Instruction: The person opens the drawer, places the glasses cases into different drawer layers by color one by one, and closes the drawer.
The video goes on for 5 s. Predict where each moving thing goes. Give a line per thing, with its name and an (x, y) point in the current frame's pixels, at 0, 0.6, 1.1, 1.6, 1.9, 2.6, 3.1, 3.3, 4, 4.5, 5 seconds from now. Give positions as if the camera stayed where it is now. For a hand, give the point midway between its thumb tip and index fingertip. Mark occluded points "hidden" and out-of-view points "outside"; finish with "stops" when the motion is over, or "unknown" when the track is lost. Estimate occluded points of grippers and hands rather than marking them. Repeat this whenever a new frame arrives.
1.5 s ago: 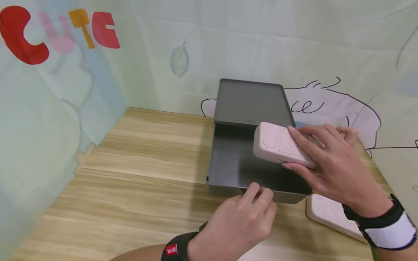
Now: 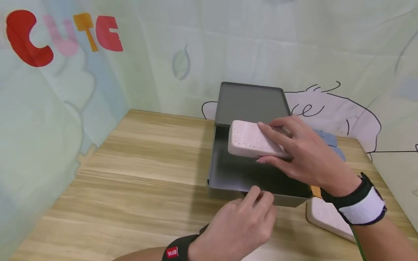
pink speckled glasses case: (261, 141) (258, 144) (257, 146) (256, 150) (256, 150) (255, 152) (256, 152) (255, 152) (256, 151) (256, 147) (255, 143)
right hand: (252, 144) (245, 148) (243, 151) (241, 153) (240, 154) (240, 156) (241, 156) (243, 156) (249, 159) (249, 154) (248, 150)

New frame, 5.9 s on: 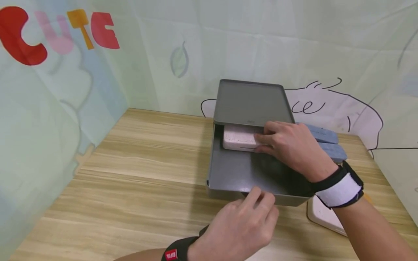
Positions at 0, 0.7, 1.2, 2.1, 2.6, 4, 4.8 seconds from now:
right hand: (248, 145) (249, 144) (249, 145) (290, 152) (305, 161) (313, 184) (315, 194)

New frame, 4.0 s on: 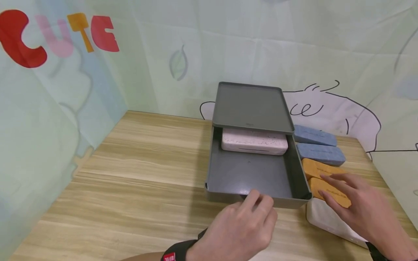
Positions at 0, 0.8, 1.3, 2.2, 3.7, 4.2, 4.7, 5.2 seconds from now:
right hand: (311, 185) (314, 196) (315, 206) (320, 217) (320, 220) (319, 219) (319, 217) (319, 213)

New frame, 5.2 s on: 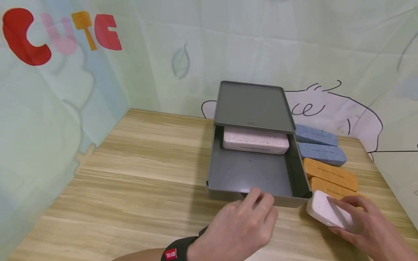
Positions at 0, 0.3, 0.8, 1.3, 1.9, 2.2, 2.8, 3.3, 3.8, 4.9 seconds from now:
pale pink glasses case: (337, 214) (338, 211) (340, 202) (340, 195) (340, 191) (339, 188) (339, 180) (338, 175) (339, 167) (317, 161)
right hand: (320, 212) (321, 210) (322, 203) (323, 198) (322, 193) (322, 191) (321, 184) (323, 176) (328, 168) (305, 166)

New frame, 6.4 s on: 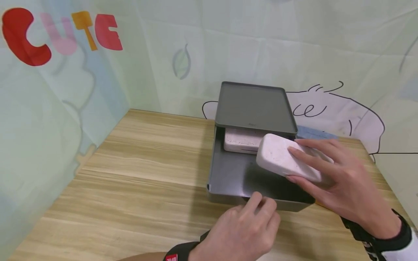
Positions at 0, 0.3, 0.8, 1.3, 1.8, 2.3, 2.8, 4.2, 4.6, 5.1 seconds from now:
pale pink glasses case: (293, 159) (288, 158) (277, 156) (267, 154) (258, 158) (256, 166) (256, 169) stops
gray plastic drawer: (257, 173) (257, 174) (258, 175) (257, 176) (256, 181) (252, 186) (250, 187) (259, 179) stops
right hand: (281, 165) (275, 164) (264, 162) (255, 162) (245, 166) (243, 174) (243, 176) (280, 129) (282, 131) (283, 132)

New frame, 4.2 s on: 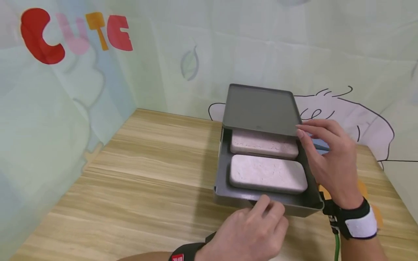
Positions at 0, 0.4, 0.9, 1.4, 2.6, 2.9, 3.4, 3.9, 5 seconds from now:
gray plastic drawer: (266, 181) (267, 181) (268, 180) (269, 179) (267, 174) (267, 172) (267, 168) (267, 164) (267, 157)
left hand: (266, 219) (265, 217) (266, 215) (267, 211) (267, 205) (266, 204) (263, 199) (263, 191) (259, 181)

